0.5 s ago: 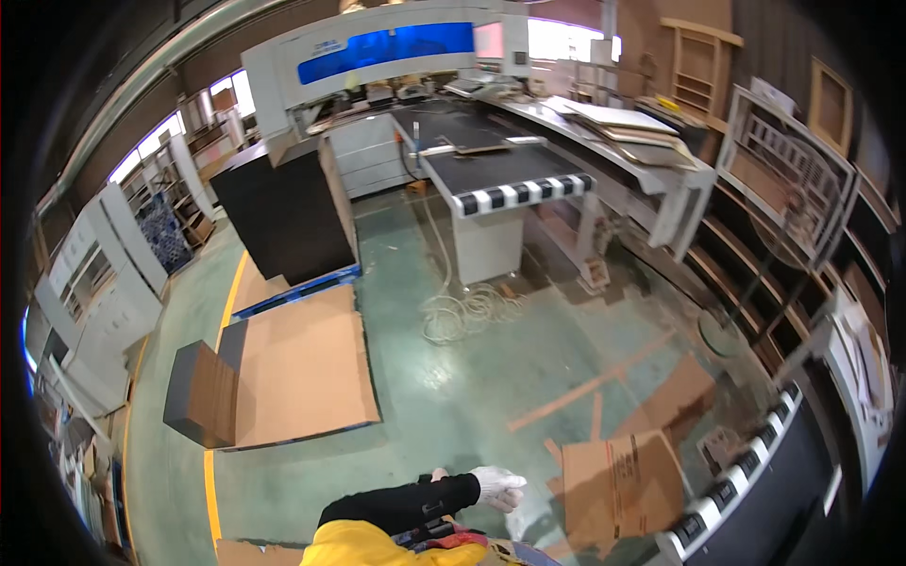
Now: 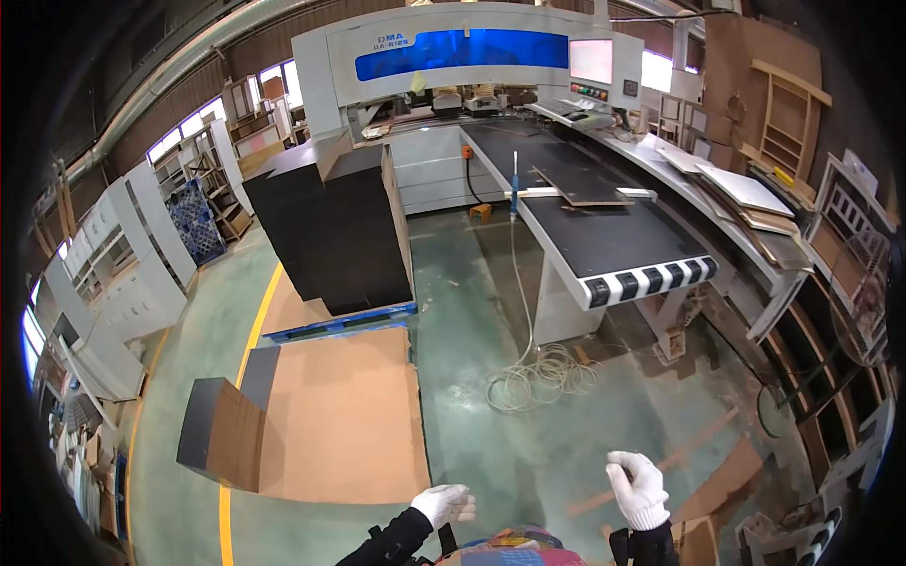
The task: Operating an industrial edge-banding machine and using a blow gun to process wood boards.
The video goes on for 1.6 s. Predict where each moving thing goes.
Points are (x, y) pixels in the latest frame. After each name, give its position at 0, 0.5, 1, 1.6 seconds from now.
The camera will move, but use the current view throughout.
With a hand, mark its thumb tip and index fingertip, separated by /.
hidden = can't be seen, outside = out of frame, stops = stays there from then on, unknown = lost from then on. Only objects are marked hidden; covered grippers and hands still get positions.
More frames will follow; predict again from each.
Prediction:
blue blow gun with air hose: (514, 188) (514, 188) (514, 188) (579, 206)
left hand: (462, 488)/(468, 491) (428, 334)/(437, 342) (427, 245)/(432, 252) (563, 213)/(571, 194)
right hand: (613, 468)/(616, 458) (518, 271)/(520, 266) (510, 200)/(525, 192) (568, 210)/(577, 220)

